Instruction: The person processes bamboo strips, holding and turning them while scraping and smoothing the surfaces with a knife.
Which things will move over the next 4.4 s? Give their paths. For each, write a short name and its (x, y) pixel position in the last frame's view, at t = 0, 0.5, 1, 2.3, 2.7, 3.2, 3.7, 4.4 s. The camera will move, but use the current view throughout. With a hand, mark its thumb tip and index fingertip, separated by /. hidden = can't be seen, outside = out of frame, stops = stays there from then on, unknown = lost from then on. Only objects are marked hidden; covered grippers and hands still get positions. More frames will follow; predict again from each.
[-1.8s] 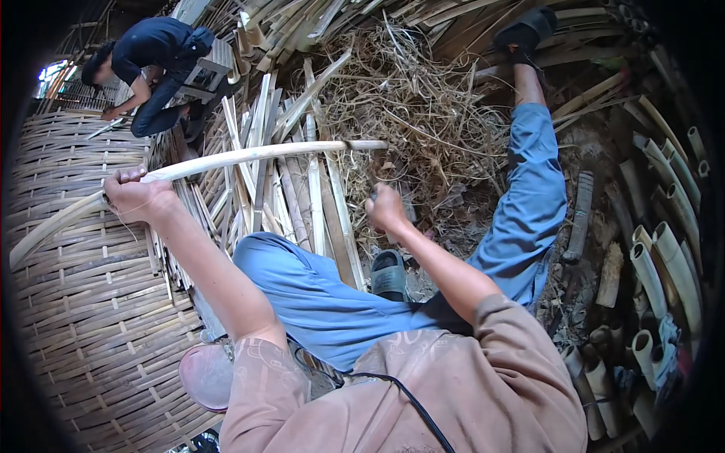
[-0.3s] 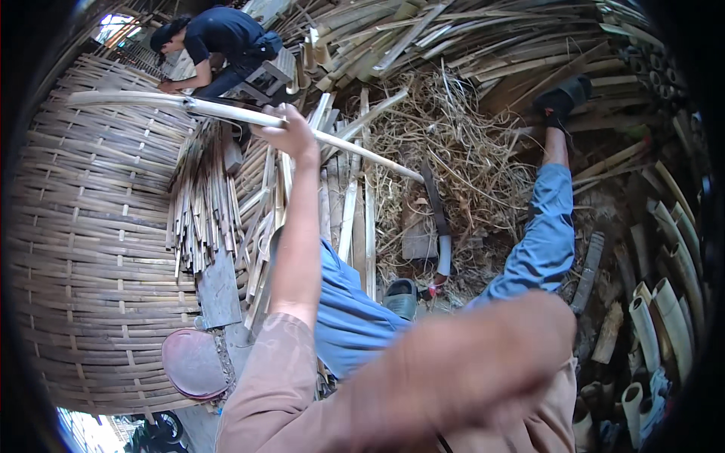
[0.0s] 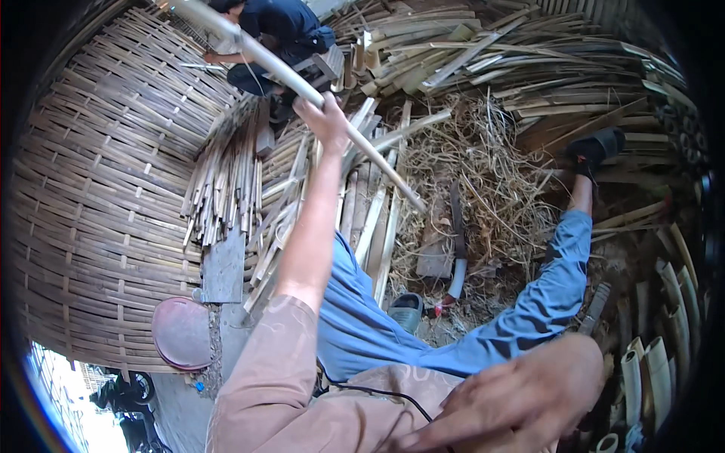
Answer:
long split bamboo strip: (299, 86) (330, 82) (300, 163) (271, 107) (291, 80) (307, 77) (279, 99) (280, 101)
long knife with pale handle: (459, 238) (452, 236) (449, 236) (443, 224) (445, 219) (419, 178) (374, 185) (388, 181)
left hand: (305, 98)/(291, 97) (292, 121)/(300, 101) (272, 183)/(284, 160) (189, 67)/(217, 51) (229, 18)/(231, 28) (252, 6)/(253, 20) (219, 36)/(222, 51) (218, 41)/(220, 56)
right hand: (514, 437)/(462, 450) (446, 275)/(460, 265) (443, 271)/(461, 262) (443, 256)/(451, 248) (438, 245)/(446, 238) (421, 220)/(424, 216) (399, 221)/(405, 215) (401, 221)/(404, 215)

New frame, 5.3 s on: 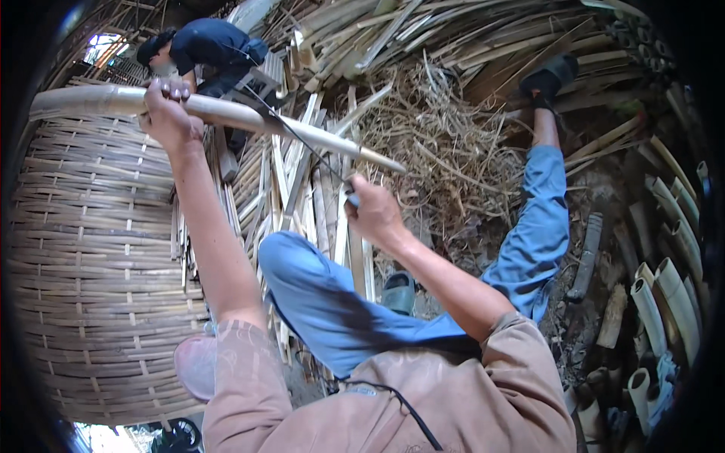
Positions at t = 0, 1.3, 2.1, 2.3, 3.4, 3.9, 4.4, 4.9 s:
long split bamboo strip: (221, 112) (221, 142) (215, 132) (218, 127) (223, 124) (224, 123) (230, 136) (227, 124)
long knife with pale handle: (315, 153) (348, 177) (321, 162) (350, 164) (340, 155) (330, 156) (394, 203) (334, 149)
left hand: (159, 79)/(163, 90) (146, 111)/(152, 126) (150, 106)/(155, 120) (162, 99)/(165, 114) (156, 94)/(159, 109) (158, 97)/(162, 104) (158, 122)/(150, 135) (142, 110)/(154, 108)
right hand: (365, 198)/(362, 187) (361, 202)/(363, 200) (332, 194)/(335, 192) (349, 189)/(351, 188) (361, 199)/(363, 187) (358, 205)/(360, 194) (396, 226)/(401, 218) (364, 199)/(364, 190)

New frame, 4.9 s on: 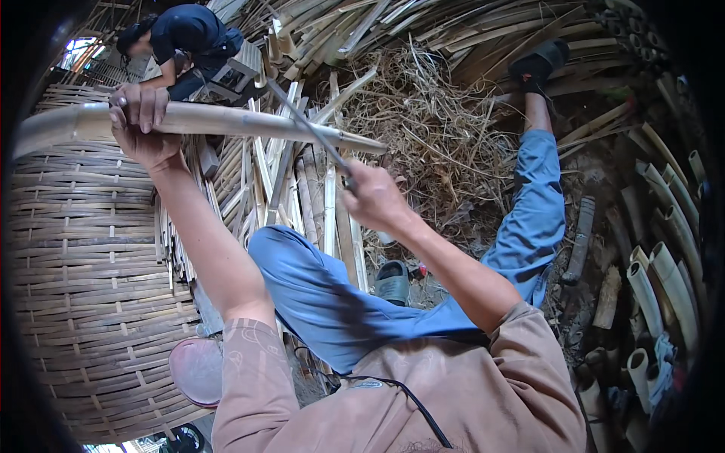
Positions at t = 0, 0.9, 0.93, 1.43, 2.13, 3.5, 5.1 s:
long split bamboo strip: (204, 119) (213, 123) (213, 124) (220, 118) (189, 84) (229, 58) hidden
long knife with pale handle: (321, 139) (382, 157) (376, 159) (374, 161) (404, 113) (328, 96) (376, 147)
left hand: (110, 113)/(123, 109) (121, 137)/(122, 126) (118, 139)/(119, 127) (115, 135)/(114, 124) (100, 56)/(111, 65) (88, 51)/(118, 33) unknown
right hand: (355, 191)/(354, 181) (403, 194)/(403, 185) (394, 195)/(393, 183) (405, 207)/(404, 199) (428, 166)/(427, 159) (379, 160)/(373, 155) (404, 193)/(404, 186)

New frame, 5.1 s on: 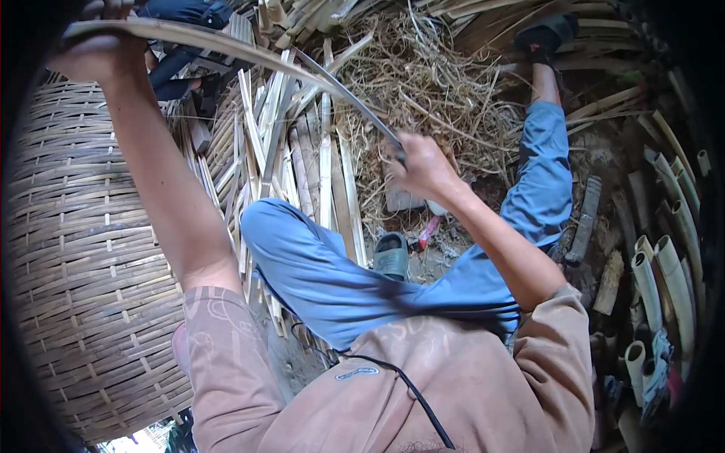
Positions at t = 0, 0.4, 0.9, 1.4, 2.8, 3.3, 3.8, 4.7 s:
long split bamboo strip: hidden (197, 53) (188, 65) (204, 68) (207, 90) (204, 89) (171, 112) (175, 61)
long knife with pale handle: (368, 116) (345, 111) (386, 123) (401, 138) (381, 141) (390, 129) (398, 147) (420, 146)
right hand: (400, 164)/(400, 156) (394, 163)/(396, 158) (404, 162)/(399, 150) (413, 166)/(416, 161) (397, 165)/(397, 158) (402, 162)/(403, 157) (407, 177)/(414, 173) (423, 175)/(427, 174)

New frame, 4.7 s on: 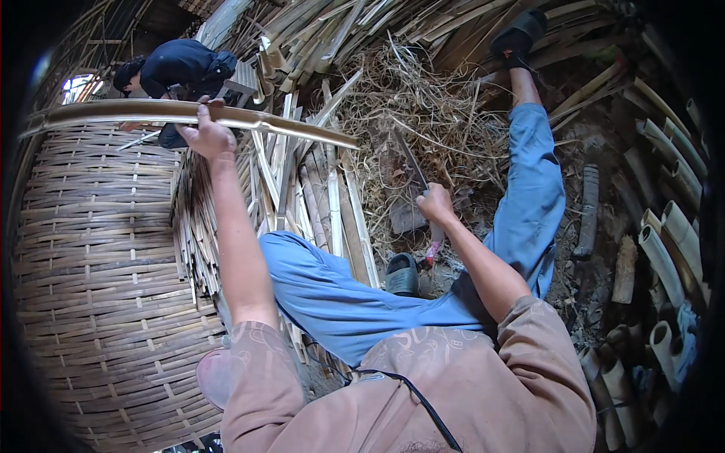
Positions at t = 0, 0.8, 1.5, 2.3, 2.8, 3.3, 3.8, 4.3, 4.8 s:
long split bamboo strip: (187, 112) (212, 123) (210, 128) (237, 159) (232, 168) (218, 128) (200, 90) (205, 104) (218, 78)
long knife with pale handle: (416, 168) (366, 185) (407, 186) (410, 187) (414, 186) (413, 196) (414, 207) (414, 207) (414, 194)
left hand: (203, 105)/(179, 105) (274, 125)/(250, 125) (271, 127)/(257, 124) (223, 184)/(223, 163) (223, 182)/(228, 161) (224, 134)/(230, 122) (183, 82)/(144, 77) (89, 106)/(110, 88) (104, 42)/(117, 45)
right hand: (421, 195)/(426, 193) (376, 212)/(382, 202) (415, 209)/(419, 208) (418, 211)/(422, 207) (418, 206)/(424, 202) (418, 216)/(432, 208) (555, 418)/(499, 435) (409, 181)/(395, 175) (434, 223)/(441, 211)

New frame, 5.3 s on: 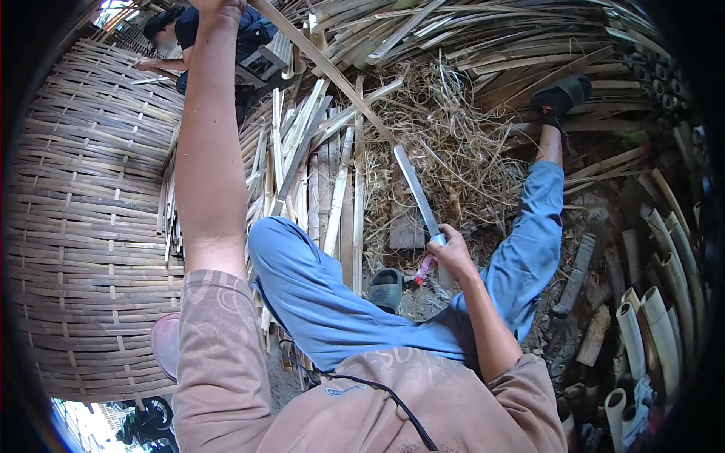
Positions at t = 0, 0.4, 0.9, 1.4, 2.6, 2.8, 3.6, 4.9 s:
long split bamboo strip: (300, 41) (306, 30) (305, 23) (292, 25) (366, 3) (361, 6) (374, 14) (382, 8)
long knife with pale handle: (423, 204) (418, 195) (419, 196) (416, 195) (445, 12) (420, 28) outside hidden
right hand: (429, 244)/(434, 231) (420, 234)/(413, 221) (418, 242)/(411, 226) (416, 241)/(408, 227) (421, 82)/(402, 83) (411, 89)/(395, 86) (427, 8)/(406, 23) outside

